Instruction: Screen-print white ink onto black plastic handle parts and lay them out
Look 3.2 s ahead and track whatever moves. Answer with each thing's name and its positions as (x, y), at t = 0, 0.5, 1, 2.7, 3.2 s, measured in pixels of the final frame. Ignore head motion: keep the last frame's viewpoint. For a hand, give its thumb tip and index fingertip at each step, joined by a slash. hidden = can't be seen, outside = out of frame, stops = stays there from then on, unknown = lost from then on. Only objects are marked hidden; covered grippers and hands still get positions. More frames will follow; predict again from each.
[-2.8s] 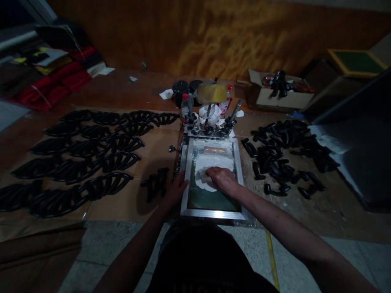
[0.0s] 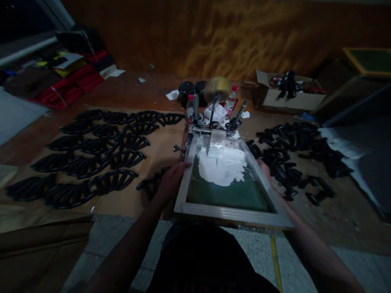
aluminium screen printing frame: (225, 179) (217, 178) (217, 179) (212, 134) (212, 134)
small ink squeegee: (217, 145) (210, 176) (211, 183) (219, 122) (219, 122)
bunch of black plastic handles: (153, 184) (153, 184) (153, 184) (141, 183) (136, 183)
left hand: (183, 162)/(189, 163) (190, 179)/(186, 171) (190, 179)/(187, 171) (145, 193)/(146, 199) (144, 192)/(146, 199)

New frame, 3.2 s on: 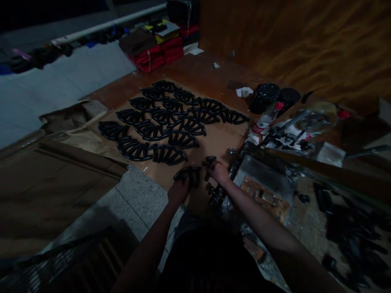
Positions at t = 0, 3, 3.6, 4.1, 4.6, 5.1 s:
aluminium screen printing frame: (324, 169) (324, 169) (371, 228) (273, 214) (275, 216) (301, 233)
small ink squeegee: (330, 155) (330, 155) (330, 155) (297, 192) (281, 210) (294, 182)
bunch of black plastic handles: (193, 173) hidden (251, 142) stops
black plastic handle: hidden outside (326, 249) hidden hidden hidden
right hand: (211, 168)/(212, 167) (344, 260)/(343, 254) (269, 218)/(262, 205) (293, 192)/(296, 178) (278, 219)/(269, 212) (298, 190)/(299, 174)

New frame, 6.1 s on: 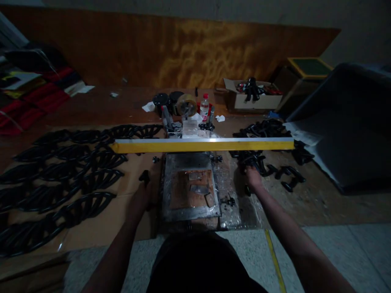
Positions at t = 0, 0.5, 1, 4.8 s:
aluminium screen printing frame: (202, 144) (202, 144) (195, 185) (194, 185)
small ink squeegee: (190, 129) (190, 129) (190, 129) (191, 189)
black plastic handle: (145, 179) (133, 198) stops
black plastic handle: (248, 179) (196, 184) hidden (146, 191)
left hand: (153, 184)/(152, 186) (153, 160)/(156, 166) (165, 182)/(168, 176) (171, 188)/(172, 183)
right hand: (243, 176)/(242, 173) (204, 181)/(197, 179) (224, 159)/(223, 155) (201, 191)/(194, 192)

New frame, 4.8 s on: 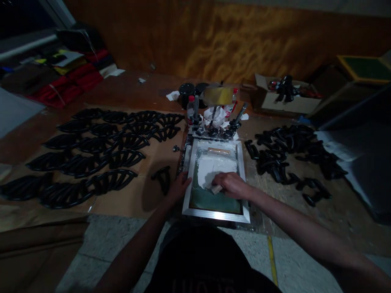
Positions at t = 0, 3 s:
aluminium screen printing frame: (216, 179) (225, 179)
small ink squeegee: (213, 182) (217, 144)
left hand: (190, 178)/(189, 173) (188, 162)/(191, 162)

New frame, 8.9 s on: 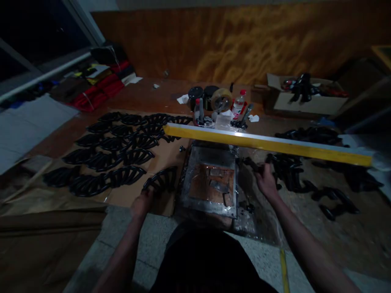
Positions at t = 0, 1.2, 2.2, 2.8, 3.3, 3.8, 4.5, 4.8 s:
aluminium screen printing frame: (254, 142) (254, 142) (254, 142) (254, 142) (254, 142) (254, 142) (280, 152) (256, 163)
bunch of black plastic handles: (161, 180) (159, 179) (153, 174) (158, 154) (167, 149) (169, 149) stops
black plastic handle: (255, 167) (215, 177) (216, 178) (216, 178) (216, 178) (216, 178) (210, 181) hidden
left hand: (155, 189)/(152, 190) (172, 185)/(163, 178) (164, 182)/(160, 175) (165, 164)/(162, 158) (169, 154)/(172, 151) (172, 157)/(172, 149) (177, 132)/(191, 129) unknown
right hand: (256, 172)/(257, 166) (215, 183)/(210, 176) (167, 179)/(164, 173) (166, 162)/(169, 157) (169, 154)/(177, 152) (167, 159)/(169, 157) (208, 194)/(203, 185) (257, 160)/(254, 157)

